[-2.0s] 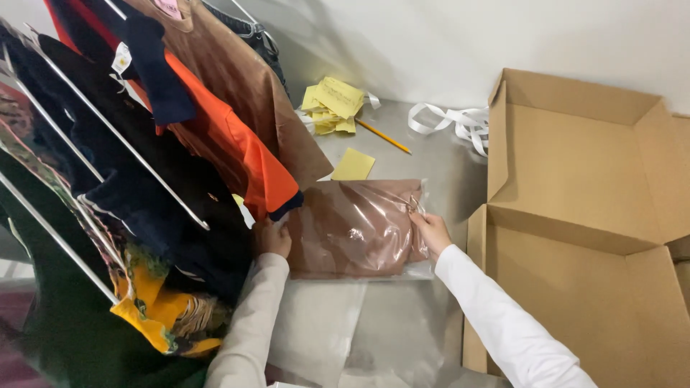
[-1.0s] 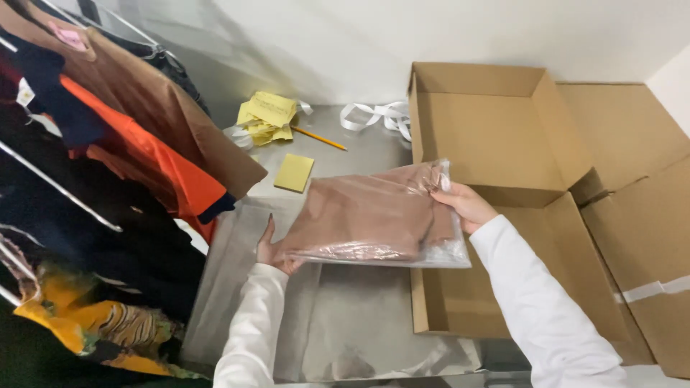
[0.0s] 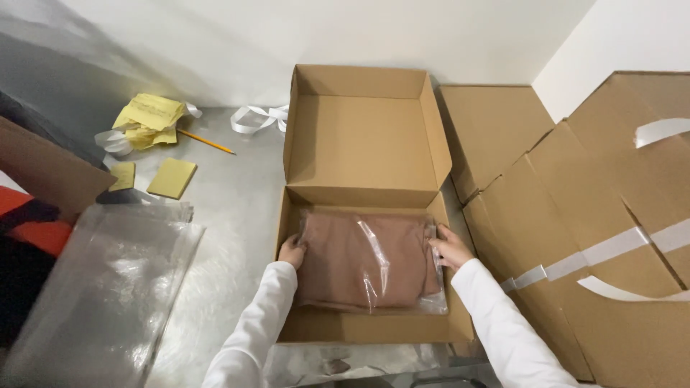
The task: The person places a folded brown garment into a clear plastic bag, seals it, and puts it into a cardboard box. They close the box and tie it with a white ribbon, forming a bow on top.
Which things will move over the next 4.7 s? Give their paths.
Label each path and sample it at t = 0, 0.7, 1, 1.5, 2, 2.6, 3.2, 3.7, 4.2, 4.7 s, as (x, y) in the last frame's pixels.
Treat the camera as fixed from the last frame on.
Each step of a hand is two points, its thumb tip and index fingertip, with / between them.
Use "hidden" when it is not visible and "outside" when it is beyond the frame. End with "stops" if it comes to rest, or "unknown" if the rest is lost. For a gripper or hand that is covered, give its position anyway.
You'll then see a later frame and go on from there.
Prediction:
cardboard mailer box: (367, 199) (368, 194) (364, 193) (375, 209) (374, 303) (364, 283) (366, 282) (382, 229) (383, 188) (381, 215)
left hand: (312, 235)/(301, 226) (293, 150)/(291, 149) (286, 160)/(284, 151) (294, 213)/(278, 187) (254, 276)/(273, 233) (279, 337)/(285, 319) (274, 300)/(282, 280) (258, 204)/(269, 178) (283, 189)/(267, 140) (269, 215)/(267, 190)
right hand: (424, 238)/(437, 223) (439, 162)/(444, 157) (452, 176)/(453, 166) (441, 210)/(457, 207) (543, 275)/(534, 243) (475, 333)/(466, 315) (505, 326)/(478, 286) (525, 226)/(509, 186) (526, 205)/(501, 155) (495, 238)/(495, 211)

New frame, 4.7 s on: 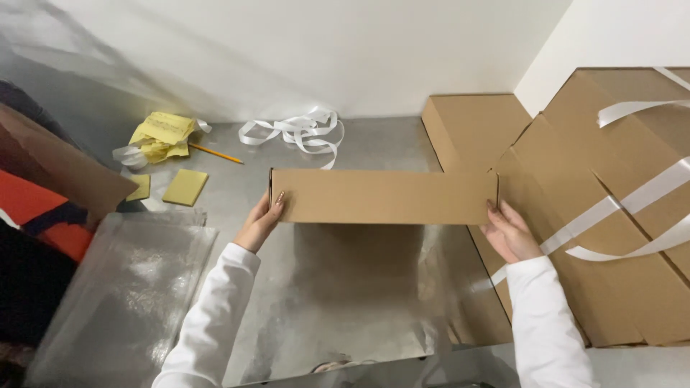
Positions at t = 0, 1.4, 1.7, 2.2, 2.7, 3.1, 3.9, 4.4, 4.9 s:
cardboard mailer box: (384, 196) (320, 232) (321, 239) stops
long white ribbon: (295, 131) (295, 131) (295, 131) (301, 125) (291, 112) (292, 141) (290, 196) (302, 203) (313, 177)
left hand: (281, 198)/(277, 177) (247, 258)/(241, 253) (248, 203)/(252, 190) (279, 179)/(286, 167) (290, 164)/(306, 168) (279, 159)/(287, 154) (339, 284)/(350, 287) (246, 192)/(239, 199) (243, 176)/(234, 183)
right hand: (491, 211)/(490, 188) (401, 251)/(403, 238) (377, 173)/(375, 168) (332, 166)/(336, 158) (322, 137)/(322, 145) (373, 202)/(385, 213) (304, 218)/(306, 234) (350, 236)/(371, 238) (385, 177)/(404, 185)

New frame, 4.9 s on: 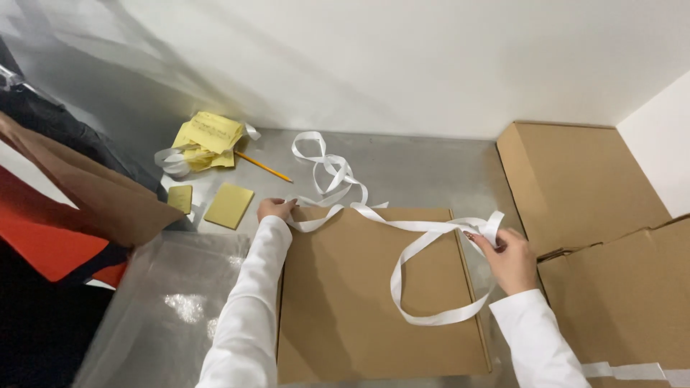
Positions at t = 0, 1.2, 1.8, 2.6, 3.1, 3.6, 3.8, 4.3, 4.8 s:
long white ribbon: (377, 216) (324, 243) (354, 257) (362, 266) (353, 253) (366, 259) (384, 267) (377, 257) (359, 296)
left hand: (294, 197)/(283, 200) (233, 184)/(256, 167) (306, 243)/(296, 216) (367, 280)/(374, 271) (356, 260)/(359, 246) (412, 309)/(410, 299) (408, 293)/(400, 315) (236, 265)/(225, 287) (391, 268)/(379, 289)
right hand: (469, 236)/(491, 248) (341, 293)/(344, 286) (382, 271)/(382, 278) (395, 263)/(392, 270) (406, 248)/(399, 248) (381, 259)/(374, 254) (416, 230)/(410, 225) (549, 214)/(548, 214) (380, 300)/(374, 272)

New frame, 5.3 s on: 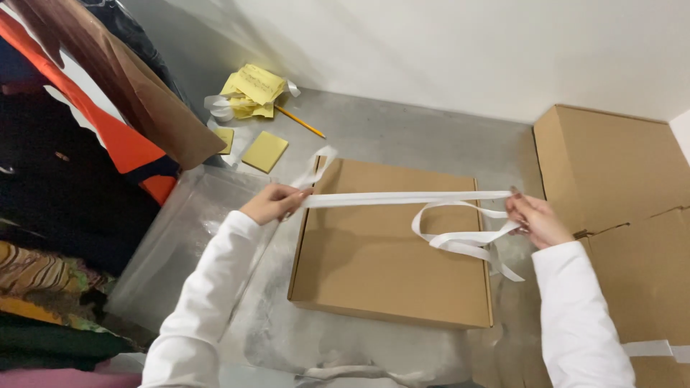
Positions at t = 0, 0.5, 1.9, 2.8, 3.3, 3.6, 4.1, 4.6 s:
long white ribbon: (420, 202) (417, 207) (412, 216) (391, 206) (399, 226) (404, 232) (399, 222) (397, 226)
left hand: (306, 193)/(293, 212) (232, 181)/(222, 198) (379, 208)/(377, 220) (237, 223)/(204, 201) (411, 218)/(404, 222) (407, 233)/(401, 234) (376, 210)/(375, 213) (394, 222)/(398, 220)
right hand: (513, 194)/(506, 206) (613, 215)/(599, 217) (423, 193)/(415, 188) (463, 186)/(469, 187) (408, 230)/(410, 227) (406, 238)/(407, 236) (508, 281)/(518, 274) (425, 222)/(414, 202)

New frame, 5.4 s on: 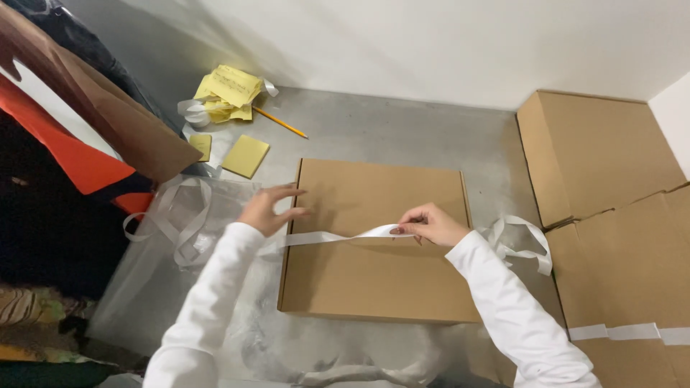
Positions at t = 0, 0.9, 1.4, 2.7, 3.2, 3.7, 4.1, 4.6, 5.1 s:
cardboard mailer box: (379, 239) (379, 239) (379, 239) (386, 216) (407, 134) (416, 157) (428, 229) (399, 279) (401, 277)
long white ribbon: (372, 233) (373, 227) (382, 229) (386, 205) (404, 145) (402, 190) (207, 206) (217, 235) (221, 229)
left hand: (307, 212)/(304, 193) (299, 221)/(294, 224) (285, 217)/(274, 223) (289, 185)/(290, 190) (300, 116)/(306, 118) (300, 151)/(301, 154) (307, 204)/(305, 190) (289, 280)/(284, 286) (294, 292)/(286, 285)
right hand: (396, 230)/(394, 230) (444, 234)/(445, 234) (484, 238)/(484, 236) (487, 205)/(482, 205) (516, 132)/(512, 136) (520, 180)/(521, 176) (526, 230)/(529, 227) (513, 299)/(513, 299) (498, 305)/(495, 298)

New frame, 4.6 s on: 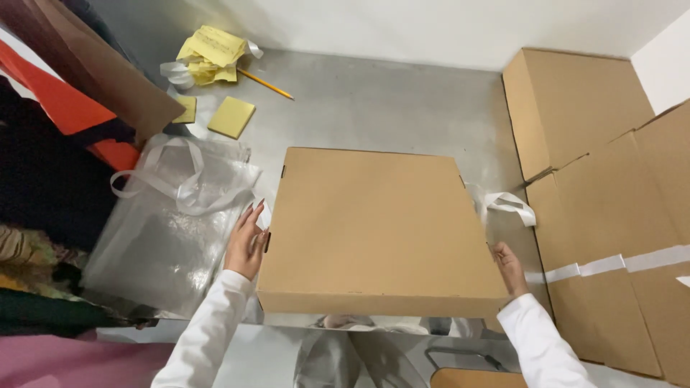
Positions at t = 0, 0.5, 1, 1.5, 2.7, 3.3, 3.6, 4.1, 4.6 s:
long white ribbon: (194, 189) (200, 188) (219, 189) (212, 193) (231, 197) (292, 185) (312, 182) (352, 174) (345, 163)
left hand: (267, 231)/(262, 237) (276, 249)/(268, 243) (267, 238)/(273, 235) (262, 234)/(262, 223) (288, 215)/(280, 211) (348, 196)/(347, 178) (371, 209)/(379, 199) (385, 188)/(385, 195) (376, 198)/(374, 189)
right hand: (490, 252)/(490, 252) (477, 260)/(474, 254) (486, 255)/(481, 252) (472, 242)/(474, 234) (469, 211)/(472, 209) (428, 195)/(423, 184) (400, 187)/(395, 179) (347, 166)/(350, 153) (270, 154)/(266, 150)

